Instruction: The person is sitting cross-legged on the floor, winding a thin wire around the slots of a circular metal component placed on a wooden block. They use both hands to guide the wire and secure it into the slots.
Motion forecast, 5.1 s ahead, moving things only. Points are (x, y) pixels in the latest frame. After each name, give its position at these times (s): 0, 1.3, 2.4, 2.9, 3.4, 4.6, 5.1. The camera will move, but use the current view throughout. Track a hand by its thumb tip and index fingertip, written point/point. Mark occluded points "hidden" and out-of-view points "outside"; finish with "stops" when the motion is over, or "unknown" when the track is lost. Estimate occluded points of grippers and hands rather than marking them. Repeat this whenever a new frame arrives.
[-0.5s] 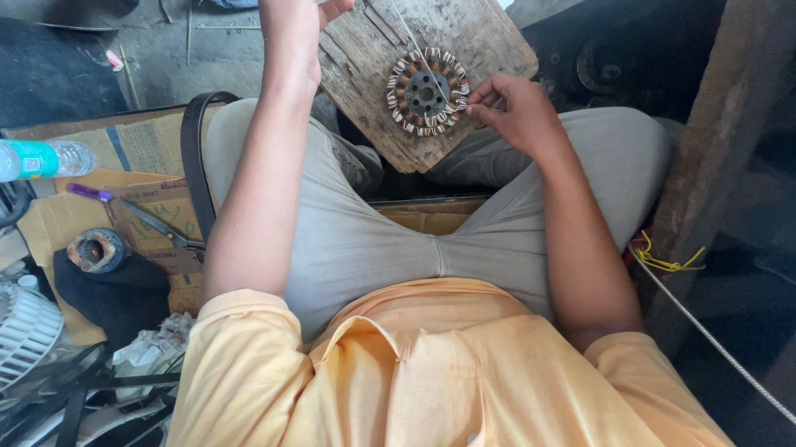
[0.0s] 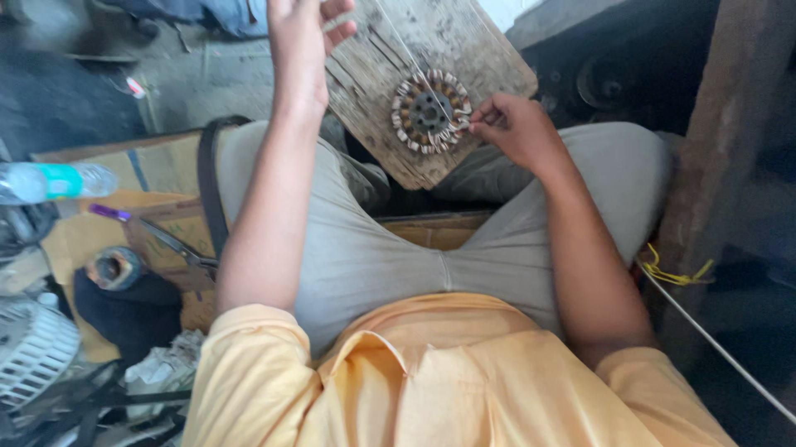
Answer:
thin white string: (420, 75) (407, 101) (397, 75) (377, 88) (382, 92) (358, 80) (377, 95)
left hand: outside (383, 34)/(377, 26) unknown
right hand: (471, 127)/(476, 121) (499, 76)/(475, 96) (473, 114)/(470, 99) (465, 121)/(465, 112) (455, 125)/(459, 118) stops

